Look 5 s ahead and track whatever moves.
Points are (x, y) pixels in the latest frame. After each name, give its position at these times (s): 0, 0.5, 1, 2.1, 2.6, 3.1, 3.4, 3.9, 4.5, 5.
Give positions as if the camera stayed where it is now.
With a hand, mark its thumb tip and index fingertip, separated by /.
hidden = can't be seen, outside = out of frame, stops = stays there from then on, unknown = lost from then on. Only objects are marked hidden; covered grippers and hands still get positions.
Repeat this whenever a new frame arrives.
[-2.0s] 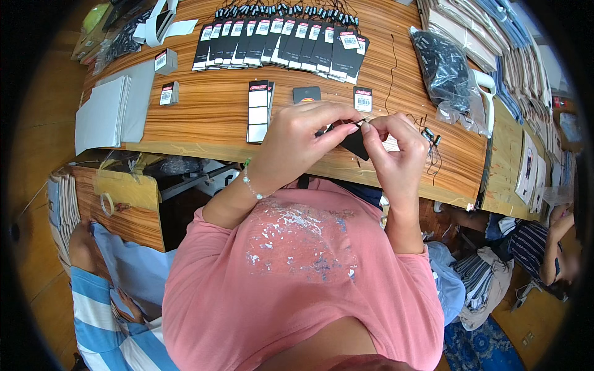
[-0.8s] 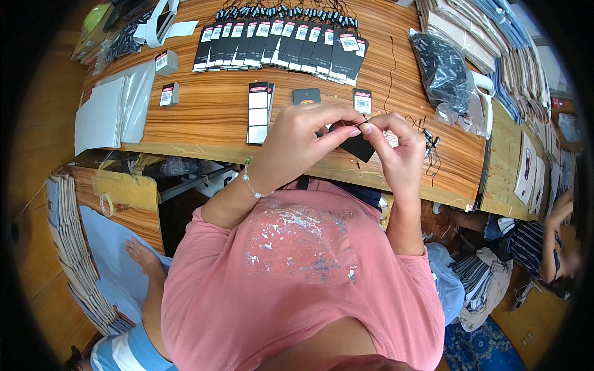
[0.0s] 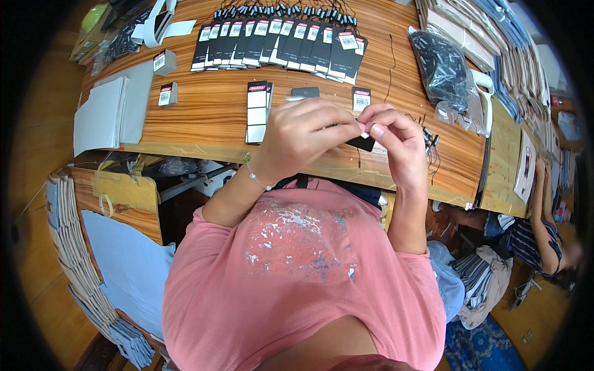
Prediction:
black hang tag set with barcode label: (360, 141) (372, 139) (353, 164) (340, 127) (331, 144) (340, 152) (351, 159) (345, 161) (348, 166) (344, 141)
black string with plastic seal: (360, 153) (360, 141) (353, 139) (343, 117) (341, 125) (345, 132) (347, 136) (352, 142) (355, 152) (350, 133)
left hand: (344, 135)/(352, 129) (341, 129)/(341, 118) (358, 154)/(352, 133) (333, 128)/(342, 112) (333, 135)/(340, 115) (333, 138)/(345, 123) (336, 138)/(350, 129) (342, 142)/(353, 134) (347, 156)/(356, 148) (341, 137)/(352, 125)
right hand: (376, 128)/(373, 130) (443, 124)/(427, 117) (453, 126)/(440, 118) (387, 133)/(393, 114) (366, 140)/(376, 128) (364, 143)/(379, 125) (364, 148)/(380, 133) (364, 152)/(380, 136) (362, 161)/(362, 134) (367, 149)/(367, 117)

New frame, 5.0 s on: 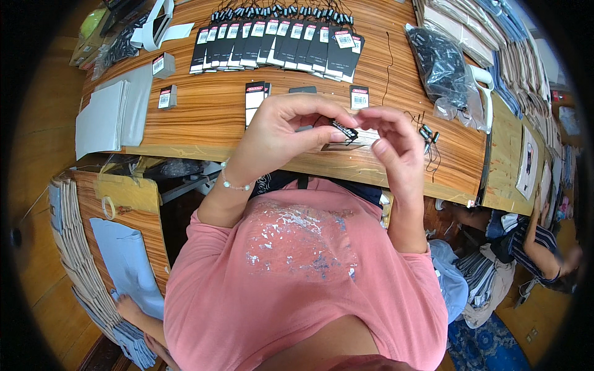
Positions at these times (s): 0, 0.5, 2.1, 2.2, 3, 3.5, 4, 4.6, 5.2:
black hang tag set with barcode label: (342, 139) (352, 149) (349, 60) (347, 60) (349, 58) (343, 54) (342, 52) stops
black string with plastic seal: (345, 131) (335, 79) (358, 24) stops
black Dickies logo tag: (303, 91) (303, 91) (303, 91) (303, 91) (303, 91) (303, 91) (303, 91) (303, 114) (338, 137)
small barcode tag: (359, 97) (359, 97) (359, 97) (359, 97) (359, 97) (359, 97) (359, 97) (359, 97) (337, 127)
left hand: (336, 134)/(347, 122) (331, 79)/(342, 72) (342, 7)/outside (337, 26)/(337, 15) (334, 70)/(341, 34) (329, 78)/(332, 37) (290, 47)/(286, 17) (305, 120)/(295, 87) (317, 126)/(316, 117)
right hand: (363, 146)/(363, 114) (350, 130)/(349, 115) (363, 45)/(369, 35) (366, 50)/(373, 42) (355, 47)/(366, 41) (348, 41)/(355, 34) (348, 39)/(361, 34) (365, 104)/(372, 87) (338, 127)/(347, 109)

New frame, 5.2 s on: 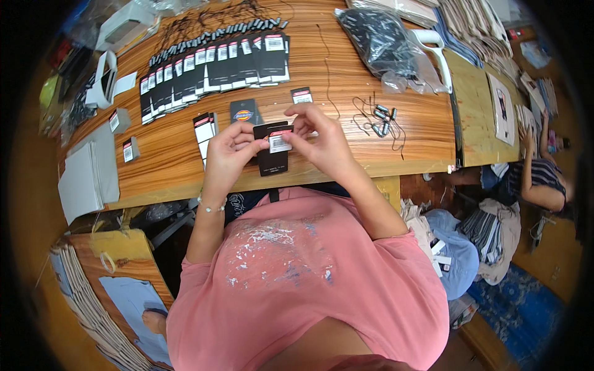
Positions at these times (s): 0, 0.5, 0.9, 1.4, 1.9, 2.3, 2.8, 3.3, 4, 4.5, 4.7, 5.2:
black Dickies logo tag: (272, 153) (272, 147) (282, 154) (326, 159) (316, 170) (314, 182) (302, 167) (277, 115) (285, 113) (288, 112) (287, 116) (276, 109)
small barcode tag: (279, 139) (268, 134) (279, 142) (328, 148) (318, 161) (317, 174) (308, 158) (280, 110) (289, 117) (293, 113) (292, 117) hidden
black string with plastic seal: (381, 110) (380, 112) (393, 110) (374, 98) (320, 107) (323, 121) (315, 108) (293, 165) (294, 150) (285, 143) (292, 149) (283, 136)
left hand: (264, 142)/(262, 134) (259, 134)/(256, 123) (272, 141)/(270, 131) (312, 142)/(319, 132) (310, 156)/(313, 151) (307, 168)/(311, 166) (295, 154)/(299, 147) (268, 117)/(262, 99) (282, 125)/(279, 106) (283, 125)/(282, 111) (285, 128)/(282, 115) (277, 130)/(282, 117)
right hand: (285, 137)/(288, 117) (387, 107)/(389, 104) (404, 102)/(406, 103) (379, 103)/(381, 84) (343, 94)/(341, 83) (367, 73)/(363, 65) (397, 57)/(391, 38) (303, 131)/(307, 108) (296, 116)/(305, 98) (298, 114)/(310, 96) (297, 118)/(305, 102) (299, 111)/(293, 100)

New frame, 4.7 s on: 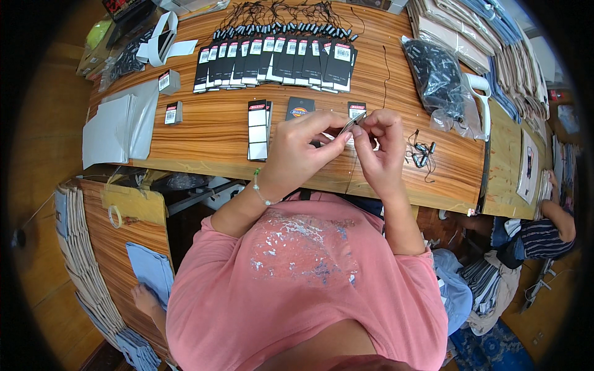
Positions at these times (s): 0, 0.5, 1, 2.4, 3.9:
black Dickies logo tag: (349, 126) (342, 116) (357, 147) (342, 168) (331, 166)
black string with plastic seal: (355, 158) (352, 143) (374, 136) (337, 156) (368, 127)
long tag with white labels: (257, 130) (257, 130) (257, 130) (275, 131) (366, 132)
left hand: (346, 136)/(347, 124) (339, 136)/(348, 126) (340, 148)/(349, 141) (273, 114)/(272, 99) (347, 148)/(353, 134)
right hand: (357, 130)/(370, 118) (363, 125)/(359, 113) (415, 110)/(409, 100) (371, 146)/(382, 128) (370, 134)/(375, 111)

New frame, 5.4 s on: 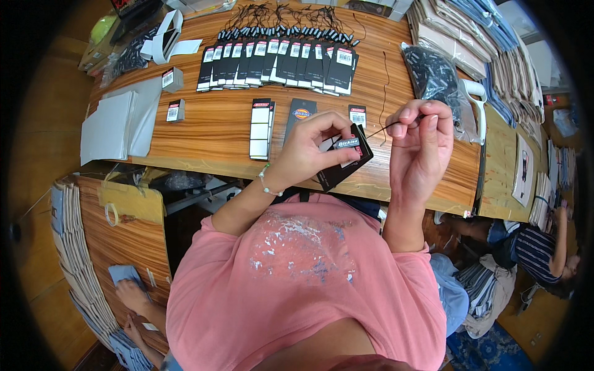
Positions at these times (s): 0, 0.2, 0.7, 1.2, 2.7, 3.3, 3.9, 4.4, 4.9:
black Dickies logo tag: (343, 165) (350, 147) (341, 128) (324, 150) (329, 148) (343, 175) (343, 161) (337, 133) (285, 106)
small barcode tag: (351, 157) hidden hidden hidden hidden hidden hidden (332, 119) (268, 102)
black string with plastic seal: (347, 143) (344, 136) (325, 126) (331, 117) (342, 141) (352, 154) (346, 140) (364, 60) (294, 51)
long tag with white labels: (329, 145) (333, 135) (345, 125) (325, 146) hidden (343, 173) (347, 160) hidden hidden
left hand: (355, 157)/(350, 138) (349, 146)/(347, 132) (335, 134)/(329, 121) (333, 121)/(329, 97) (341, 142)/(345, 130) (352, 157)/(358, 143) (346, 146)/(351, 132) (328, 132)/(311, 91) (297, 116)/(259, 73)
right hand: (436, 119)/(426, 108) (441, 121)/(433, 111) (410, 122)/(417, 106) (356, 134)/(364, 123) (354, 154)/(364, 132) (362, 167)/(364, 143) (359, 149)/(359, 138) (368, 71)/(352, 72) (291, 57)/(281, 58)

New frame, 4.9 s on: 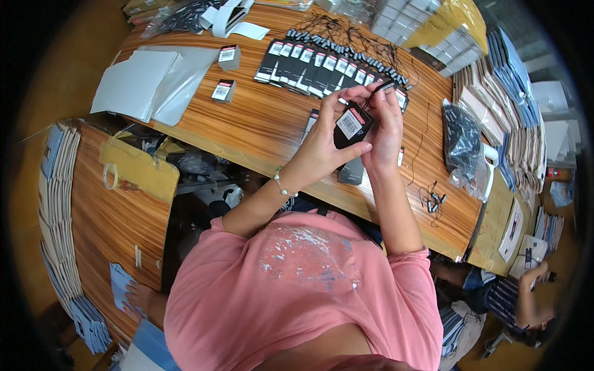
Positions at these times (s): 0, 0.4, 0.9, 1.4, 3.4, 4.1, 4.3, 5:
black Dickies logo tag: (352, 128) (294, 89) (277, 60) (280, 63) (285, 60) stops
small barcode tag: (351, 122) (294, 82) (282, 47) (284, 52) (294, 48) stops
black string with plastic seal: (385, 86) (328, 55) (293, 31) (296, 33) (308, 35) stops
black Dickies logo tag: (351, 171) (351, 171) (351, 171) (351, 171) (351, 171) (351, 148) (351, 149) (355, 167)
left hand: (364, 142)/(344, 90) (306, 87)/(297, 75) (280, 46)/(278, 41) (280, 49)/(277, 46) (253, 120)/(249, 110) (341, 141)/(348, 116) (342, 147)/(348, 120) (359, 140)/(356, 144)
right hand: (384, 91)/(374, 88) (334, 49)/(321, 45) (291, 14)/(289, 18) (304, 11)/(300, 14) (462, 206)/(462, 202) (399, 155)/(406, 142) (393, 163)/(401, 150) (397, 160)/(403, 152)

